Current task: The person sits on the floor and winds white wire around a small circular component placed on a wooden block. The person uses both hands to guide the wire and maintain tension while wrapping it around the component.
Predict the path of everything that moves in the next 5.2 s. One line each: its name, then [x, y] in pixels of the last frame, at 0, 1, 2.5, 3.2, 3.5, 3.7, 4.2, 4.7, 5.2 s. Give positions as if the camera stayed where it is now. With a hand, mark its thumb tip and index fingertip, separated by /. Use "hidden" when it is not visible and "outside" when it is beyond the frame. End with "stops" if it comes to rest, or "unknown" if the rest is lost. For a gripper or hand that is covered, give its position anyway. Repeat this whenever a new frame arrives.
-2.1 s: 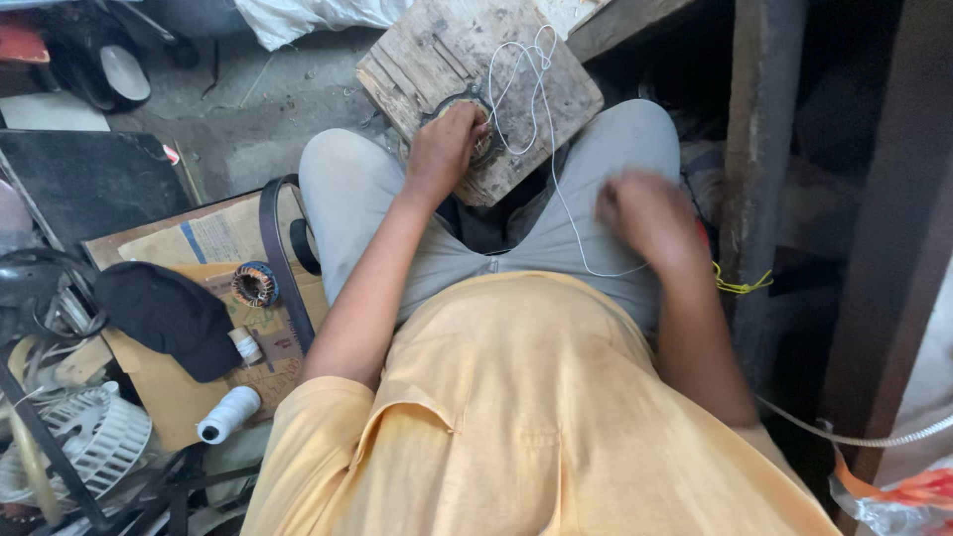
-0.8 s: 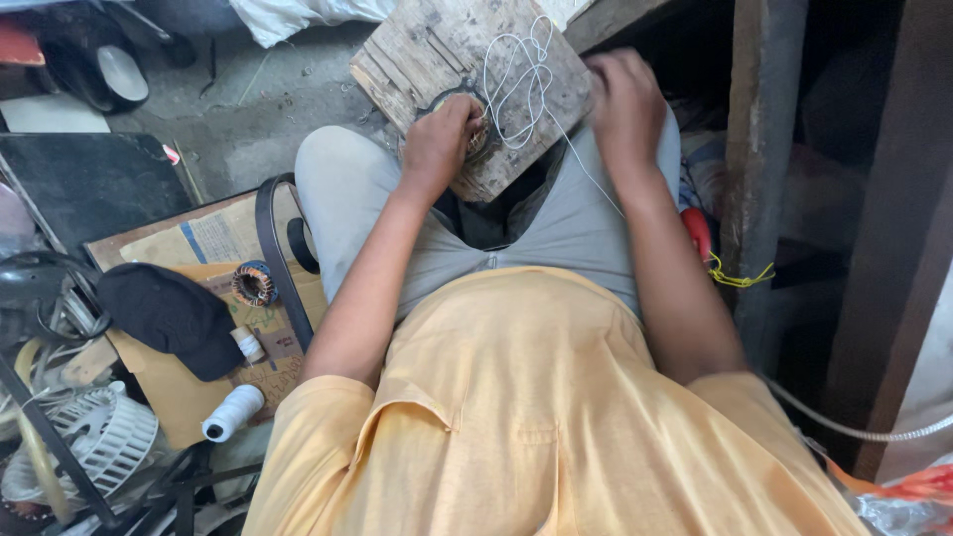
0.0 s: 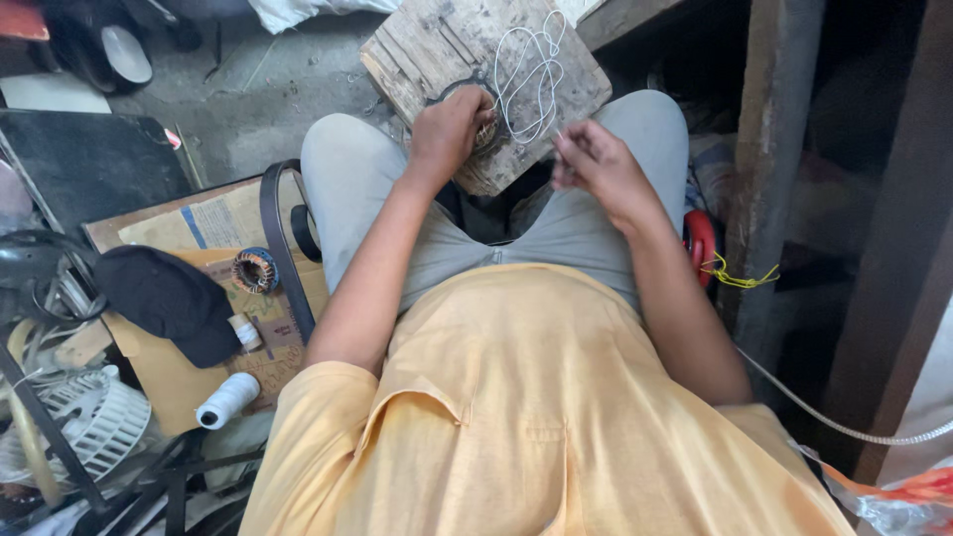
left hand: [490, 110]/[481, 107] [485, 109]/[476, 107] [461, 99]/[453, 96] [488, 117]/[482, 109] [487, 117]/[484, 110] [482, 115]/[480, 111] [475, 117]/[470, 110] stops
right hand: [562, 144]/[558, 145] [552, 115]/[560, 103] [496, 127]/[497, 120] [509, 140]/[509, 131] [508, 143]/[506, 132] [508, 142]/[511, 136] [498, 141]/[501, 136] [498, 148]/[498, 137] [487, 140]/[486, 123]

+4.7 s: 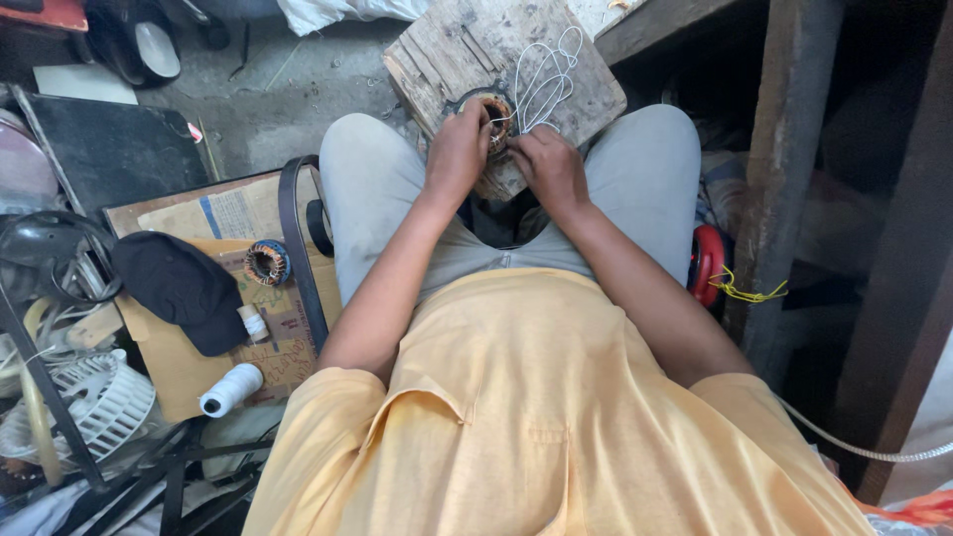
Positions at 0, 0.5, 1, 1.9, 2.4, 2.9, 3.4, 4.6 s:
long white binding string: [543, 82] [547, 79] [543, 78] [534, 75] [518, 100] [527, 89] [523, 87] [517, 125]
right hand: [511, 153]/[512, 143] [501, 145]/[501, 129] [496, 145]/[502, 137] [524, 98]/[520, 97] [609, 291]/[594, 296] [506, 169]/[514, 163] [506, 151]/[510, 150] [531, 153]/[536, 161]

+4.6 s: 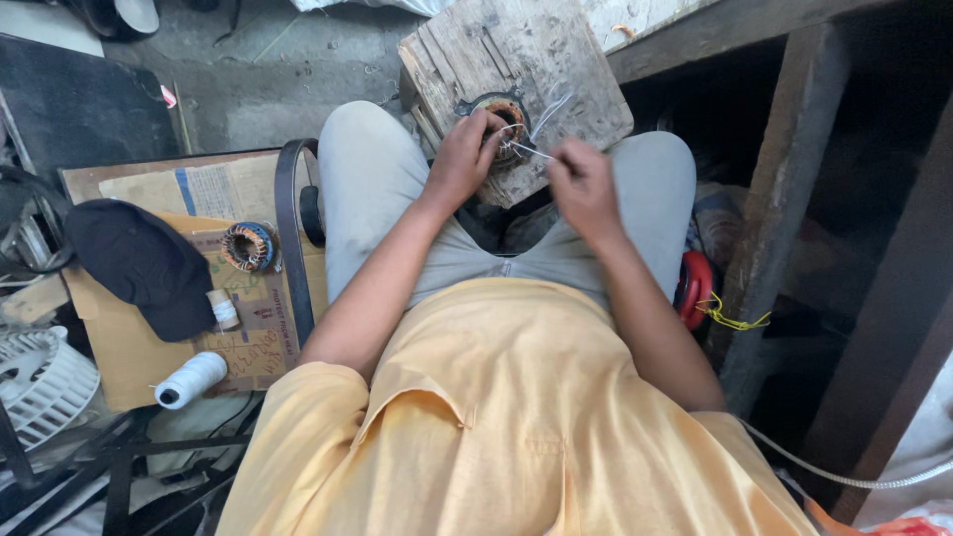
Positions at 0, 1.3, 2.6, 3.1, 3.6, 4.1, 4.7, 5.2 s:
long white binding string: [538, 134] [549, 272] [558, 275] stops
left hand: [501, 136]/[496, 127] [505, 140]/[502, 130] [512, 156]/[503, 137] [516, 149]/[509, 133] [515, 150]/[510, 137] stops
right hand: [550, 163]/[553, 171] [512, 157]/[518, 165] [532, 148]/[532, 146] [529, 153]/[535, 146] [527, 151]/[538, 152] stops

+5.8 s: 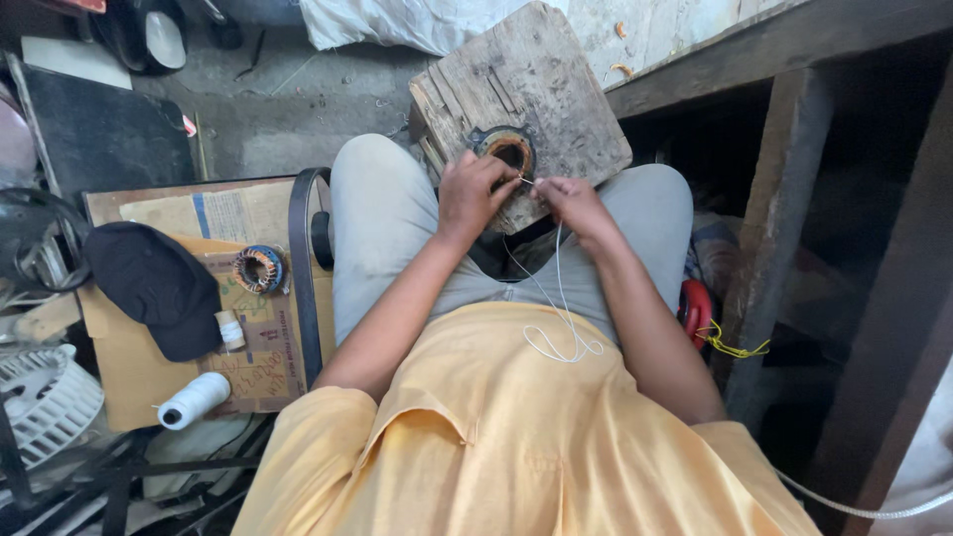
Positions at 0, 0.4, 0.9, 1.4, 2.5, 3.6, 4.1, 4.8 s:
long white binding string: [561, 298] [566, 296] [555, 289] [538, 231] [627, 168] [634, 168] stops
left hand: [517, 184]/[509, 175] [516, 185]/[507, 177] [516, 171]/[510, 166] [514, 165]/[504, 169] stops
right hand: [537, 181]/[533, 197] [532, 149]/[532, 160] [526, 148]/[527, 162] [614, 90]/[604, 105] [514, 266]/[522, 266] [520, 271]/[532, 267] [508, 270]/[523, 255] [506, 277]/[496, 276]

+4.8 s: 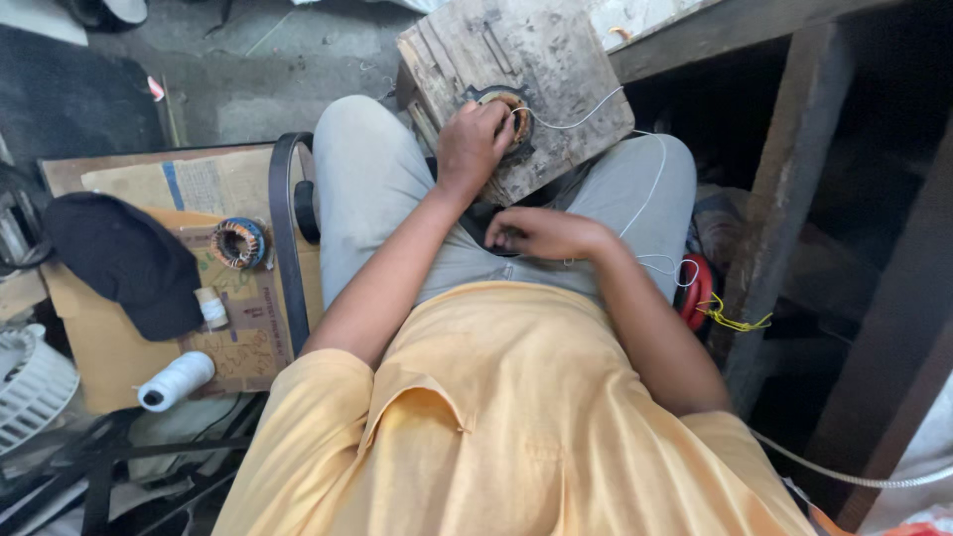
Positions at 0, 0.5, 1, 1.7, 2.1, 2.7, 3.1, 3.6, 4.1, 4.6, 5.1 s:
long white binding string: [643, 134] [573, 120] [626, 127] [651, 145] [648, 124] [605, 154] [598, 159] [634, 173] stops
right hand: [504, 246]/[494, 246] [583, 79]/[572, 64] [560, 130]/[550, 127] [583, 108]/[587, 106] [662, 112]/[656, 115] [598, 185]/[596, 180] [605, 193]/[610, 185] [581, 143]/[574, 148] [524, 148]/[530, 151] [518, 150]/[528, 151] [507, 162]/[518, 162]

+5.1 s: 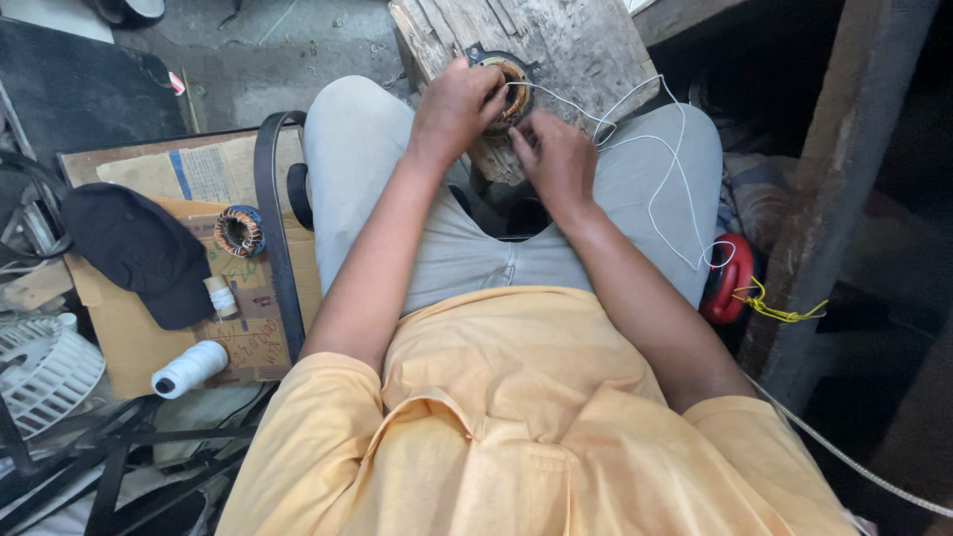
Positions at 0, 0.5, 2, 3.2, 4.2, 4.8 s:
long white binding string: [655, 140] [660, 140] [657, 139] [553, 112] [510, 159] [492, 240]
right hand: [512, 133]/[525, 133] [505, 133]/[525, 132] [512, 106]/[517, 97] [519, 189]/[521, 172] [553, 289]/[539, 280] [497, 123]/[516, 129]

